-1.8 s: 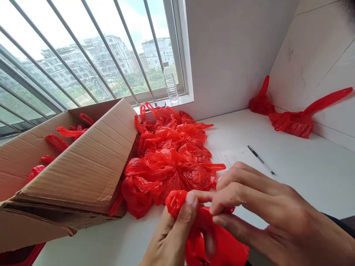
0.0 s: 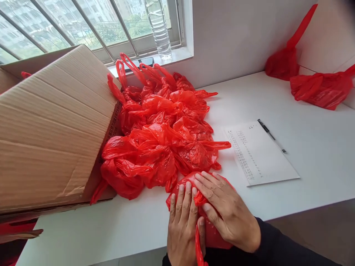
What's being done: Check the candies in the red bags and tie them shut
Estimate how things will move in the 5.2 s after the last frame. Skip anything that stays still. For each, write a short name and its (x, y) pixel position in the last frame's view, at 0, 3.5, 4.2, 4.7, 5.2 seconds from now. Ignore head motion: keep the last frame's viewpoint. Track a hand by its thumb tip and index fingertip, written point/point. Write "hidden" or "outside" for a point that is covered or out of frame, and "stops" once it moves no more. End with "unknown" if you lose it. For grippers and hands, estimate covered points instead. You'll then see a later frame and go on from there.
red plastic bag of candies: (200, 211) (234, 89) (217, 82) (248, 126) (308, 162)
knotted red plastic bag: (193, 154) (193, 154) (193, 154) (193, 154) (175, 117)
right hand: (207, 204)/(194, 183) (239, 73)/(239, 74) (219, 61)/(220, 62) (259, 98)/(250, 100) (332, 128)/(313, 124)

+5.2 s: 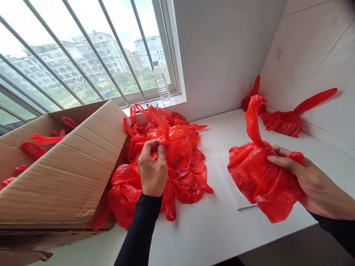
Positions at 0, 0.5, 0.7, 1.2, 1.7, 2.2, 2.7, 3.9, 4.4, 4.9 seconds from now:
red plastic bag of candies: (263, 180) (247, 226) (244, 234) (242, 238) (241, 246) (239, 248) (239, 246) (238, 221) (231, 217) (231, 217)
knotted red plastic bag: (175, 149) (191, 178) stops
red plastic bag with loop handles: (165, 191) (156, 179) (153, 185) (158, 181) (157, 180) (160, 179) (162, 181) (157, 183) hidden hidden
red plastic bag of candies: (125, 196) (125, 196) (125, 196) (125, 196) (125, 196) (125, 196) (138, 178) (122, 195) (122, 195) (116, 212)
left hand: (165, 145)/(165, 144) (165, 177)/(159, 167) (141, 165)/(141, 164) (156, 171)/(149, 157) (150, 169)/(149, 159) (165, 178)/(163, 162) (146, 168)/(140, 152) (154, 176)/(155, 173) unknown
right hand: (268, 156)/(262, 153) (247, 197)/(236, 188) (243, 207)/(232, 200) (242, 215)/(229, 208) (239, 222)/(227, 215) (237, 225)/(224, 221) (236, 220)/(225, 218) (236, 213)/(228, 205) (196, 174)/(192, 161) (127, 182)/(126, 181)

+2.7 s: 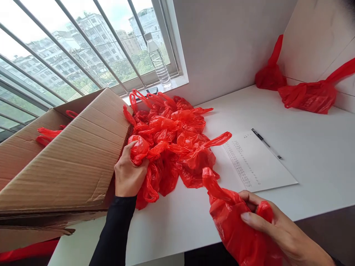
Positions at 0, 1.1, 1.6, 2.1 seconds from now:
red plastic bag of candies: (243, 229) (243, 205) (235, 201) (235, 201)
red plastic bag of candies: (141, 166) (122, 183) (122, 183) (122, 198)
left hand: (146, 156)/(138, 141) (155, 164)/(157, 161) unknown
right hand: (241, 208)/(228, 204) (241, 199)/(233, 190) (196, 162)/(193, 147) (130, 170)/(130, 169)

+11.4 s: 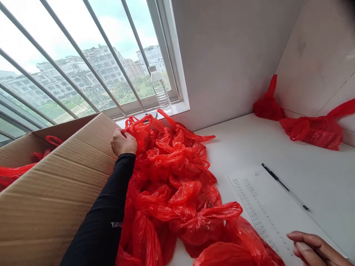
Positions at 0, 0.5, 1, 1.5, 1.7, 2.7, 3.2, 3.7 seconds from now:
red plastic bag of candies: (244, 248) (244, 248) (244, 248) (244, 248) (244, 248) outside outside outside
left hand: (133, 133)/(127, 133) (154, 143)/(150, 137) (177, 159)/(175, 148) (217, 221)/(224, 202) outside/(236, 226) outside outside outside

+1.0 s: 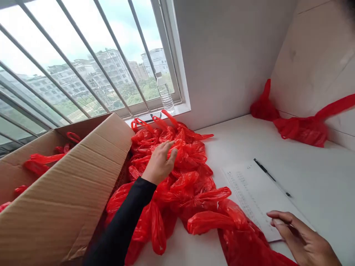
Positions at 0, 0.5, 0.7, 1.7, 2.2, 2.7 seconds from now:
red plastic bag of candies: (244, 240) (244, 240) (244, 240) (227, 261) (214, 256) (222, 259)
left hand: (179, 151)/(178, 142) (212, 202)/(218, 188) (224, 236)/(224, 199) (225, 261)/(222, 253) outside/(212, 242) outside
right hand: (274, 225)/(267, 217) (257, 210)/(246, 200) (280, 250)/(263, 229) (282, 250)/(269, 228) (271, 237)/(268, 238) (277, 238)/(278, 249)

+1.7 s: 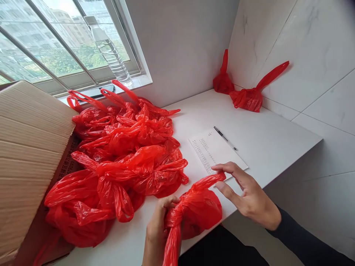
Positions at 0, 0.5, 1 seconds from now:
red plastic bag of candies: (194, 213) (184, 213) (191, 213)
left hand: (181, 212)/(179, 206) (178, 220)/(170, 203) (160, 226)/(156, 230)
right hand: (218, 187)/(211, 175) (213, 181)/(211, 182) (216, 180)/(217, 187)

